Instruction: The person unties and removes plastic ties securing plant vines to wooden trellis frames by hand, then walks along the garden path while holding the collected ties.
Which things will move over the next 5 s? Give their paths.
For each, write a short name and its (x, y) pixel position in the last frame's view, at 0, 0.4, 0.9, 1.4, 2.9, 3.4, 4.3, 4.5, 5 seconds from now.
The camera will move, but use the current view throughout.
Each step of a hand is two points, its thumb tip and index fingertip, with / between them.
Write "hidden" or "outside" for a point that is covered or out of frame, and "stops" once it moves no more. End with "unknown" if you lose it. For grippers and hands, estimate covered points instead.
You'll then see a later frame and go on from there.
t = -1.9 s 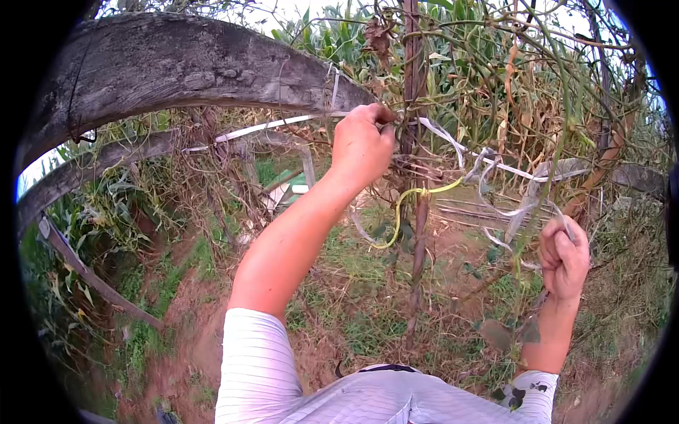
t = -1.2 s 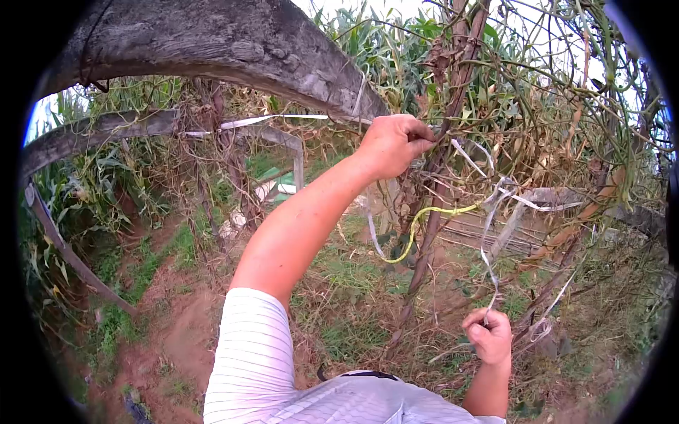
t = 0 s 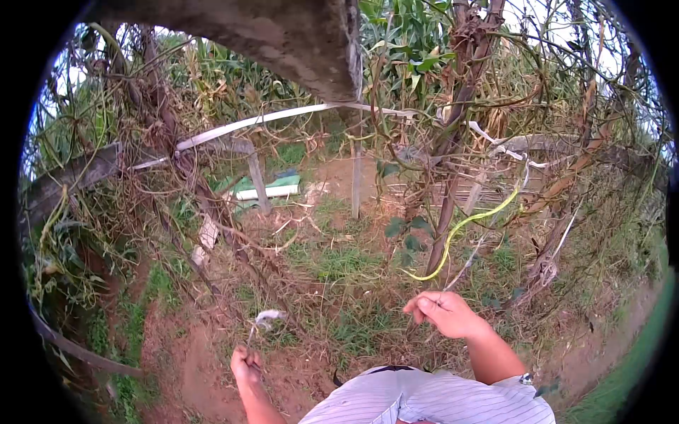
grey-white plastic tie bunch: (460, 272) (425, 301) (451, 390) (455, 414) outside (231, 368) (147, 294) (167, 276) (182, 169)
white plastic tie strip: (265, 320) (330, 360) (431, 399) hidden hidden hidden hidden hidden hidden
knotted white plastic tie strip: hidden hidden hidden hidden hidden (125, 198) (144, 190) (132, 186) (144, 179)
left hand: (244, 352)/(244, 352) (327, 354)/(326, 353) (434, 392)/(434, 391) (419, 413)/(418, 412) (222, 407)/(222, 408) (149, 309)/(158, 301) (162, 190)/(165, 191) (146, 182)/(151, 183) (149, 182)/(155, 184)
right hand: (419, 302)/(408, 311) (370, 337)/(363, 343) (448, 399)/(442, 404) (469, 412)/(470, 419) (359, 407)/(352, 415) (261, 347)/(250, 362) (139, 256)/(147, 250) (155, 200)/(162, 191) (168, 172)/(182, 168)

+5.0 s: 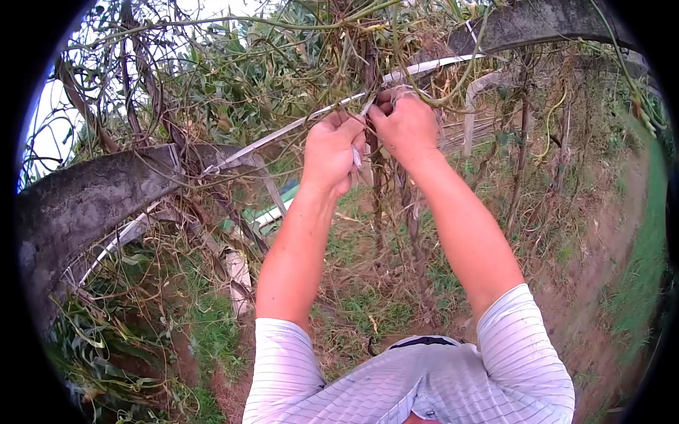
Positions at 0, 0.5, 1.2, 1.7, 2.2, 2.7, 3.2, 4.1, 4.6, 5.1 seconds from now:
grey-white plastic tie bunch: (407, 95) (427, 97) (419, 111) (417, 120) (475, 163) (447, 135) (436, 119) (427, 113) stops
knotted white plastic tie strip: (367, 106) (366, 109) (369, 109) (373, 111) (421, 134) (380, 137) (371, 135) (374, 133) (384, 114) (385, 107)
left hand: (361, 115)/(359, 122) (341, 118)/(340, 127) (364, 130)/(363, 132) (365, 127)/(365, 133) (415, 142)/(411, 140) (376, 157)/(369, 154) (363, 159)/(359, 159) (389, 169)/(386, 171) (387, 118)/(378, 115) (366, 115)/(365, 115)
right hand: (371, 108)/(389, 102) (389, 109)/(399, 111) (390, 115)/(388, 100) (384, 128)/(388, 125) (430, 150)/(429, 159) (390, 127)/(382, 115) (383, 105)/(386, 99) (386, 112)/(387, 98) (388, 112)/(387, 102) (390, 109)/(393, 100)

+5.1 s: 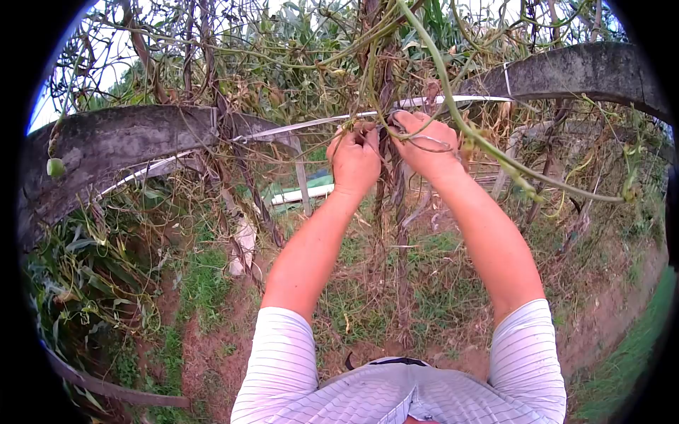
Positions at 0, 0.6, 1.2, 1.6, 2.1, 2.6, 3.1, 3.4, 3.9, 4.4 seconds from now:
grey-white plastic tie bunch: (433, 143) (433, 146) (439, 142) (433, 124) (440, 118) (438, 124) (440, 133) (436, 136) (441, 138) (446, 140)
knotted white plastic tie strip: (386, 127) (406, 144) (395, 157) (396, 142) (393, 140) (386, 153) (390, 142) (397, 117) (398, 129) (393, 124)
left hand: (373, 130)/(373, 130) (386, 128)/(382, 126) (374, 149)/(380, 139) (372, 124)/(372, 124) (398, 119)/(377, 118) (382, 138)/(376, 136) (386, 122)/(377, 129) (382, 120)/(377, 124) (369, 94)/(365, 85) (376, 109)/(367, 104)
right hand: (395, 130)/(401, 123) (404, 136)/(400, 124) (407, 131)/(411, 123) (397, 115)/(410, 113) (407, 118)/(416, 118) (406, 121)/(420, 117) (407, 121)/(416, 119) (407, 127)/(419, 118) (405, 129)/(418, 120) (412, 127)/(424, 121)

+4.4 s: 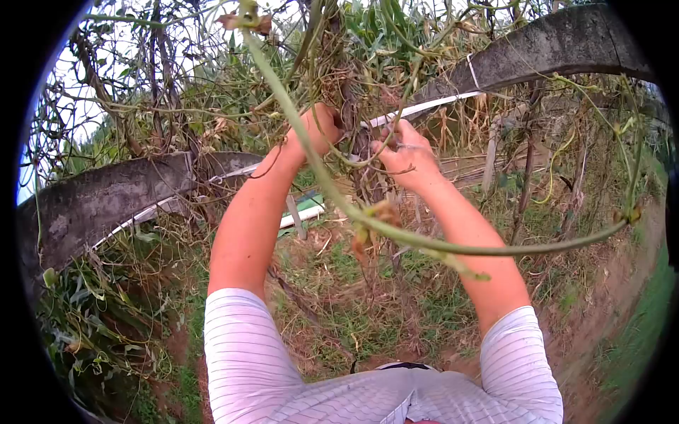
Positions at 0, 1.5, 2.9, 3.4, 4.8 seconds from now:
grey-white plastic tie bunch: (414, 149) hidden (411, 193) (405, 195) (391, 179)
knotted white plastic tie strip: (359, 143) (356, 125) (351, 138) (353, 134) (346, 129)
right hand: (377, 144)/(389, 134) (365, 134)/(368, 124) (375, 134)/(382, 129) (388, 144)/(385, 143) (365, 124)/(361, 117)

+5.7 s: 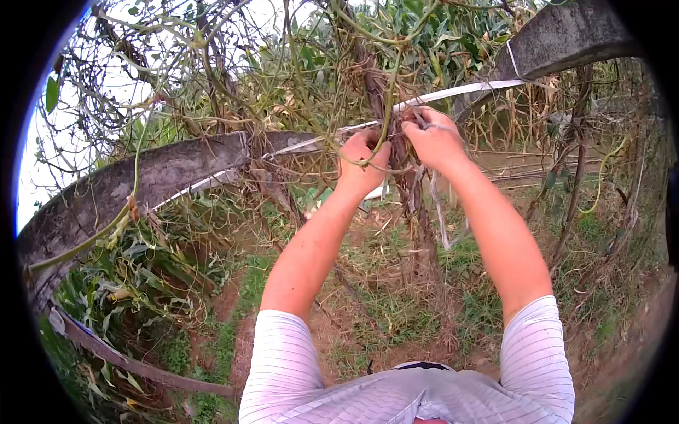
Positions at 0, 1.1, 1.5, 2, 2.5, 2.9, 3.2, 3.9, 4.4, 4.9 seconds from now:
grey-white plastic tie bunch: (435, 191) (438, 204) (438, 182) (436, 187) (437, 188) (436, 199) (427, 201) (422, 186) (418, 196) (410, 194)
knotted white plastic tie strip: (395, 132) (391, 124) (386, 110) (393, 114) (396, 111) (395, 113) (389, 115) (389, 110) (385, 113) (385, 114)
left hand: (391, 150)/(381, 143) (382, 127)/(382, 122) (380, 117)/(379, 111) (373, 115)/(373, 112) (378, 115)/(380, 109) (367, 119)/(363, 117) (371, 118)/(374, 113) (370, 121)/(374, 104) (361, 116)/(362, 114) (369, 125)/(372, 111)
right hand: (405, 124)/(408, 119) (416, 139)/(419, 138) (407, 111)/(413, 112) (411, 106)/(419, 106) (407, 107)/(418, 108) (408, 109)/(424, 114) (401, 113)/(414, 116) (402, 118)/(401, 115) (407, 120)/(406, 114) (396, 119)/(401, 115)

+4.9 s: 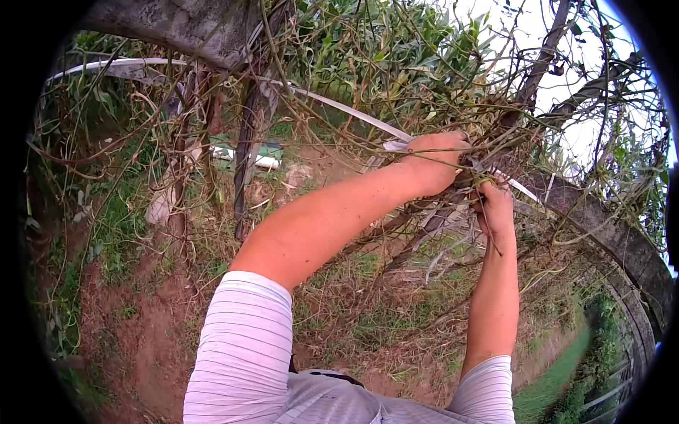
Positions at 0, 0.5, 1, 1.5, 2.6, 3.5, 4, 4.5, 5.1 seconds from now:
grey-white plastic tie bunch: (443, 252) (433, 254) (429, 266) (444, 259) (450, 273) (457, 263) (459, 272) (453, 266) (436, 323)
knotted white plastic tie strip: (474, 165) (477, 164) (477, 175) (469, 164) (482, 226) (499, 184) (506, 192) (461, 236) (304, 349)
left hand: (454, 162)/(466, 152) (461, 157)/(463, 151) (458, 162)/(460, 154) (457, 160)/(453, 156) (464, 275)/(450, 258) (500, 191)/(505, 183) (501, 197)/(503, 190) (416, 291)/(412, 285) (312, 377)/(309, 375)
right hand: (479, 178)/(481, 175) (478, 177)/(477, 181) (471, 180)/(476, 182) (470, 193)/(466, 186) (489, 202)/(476, 188) (490, 198)/(481, 188) (497, 204)/(482, 192) (495, 197)/(484, 186) (445, 319)/(433, 327)

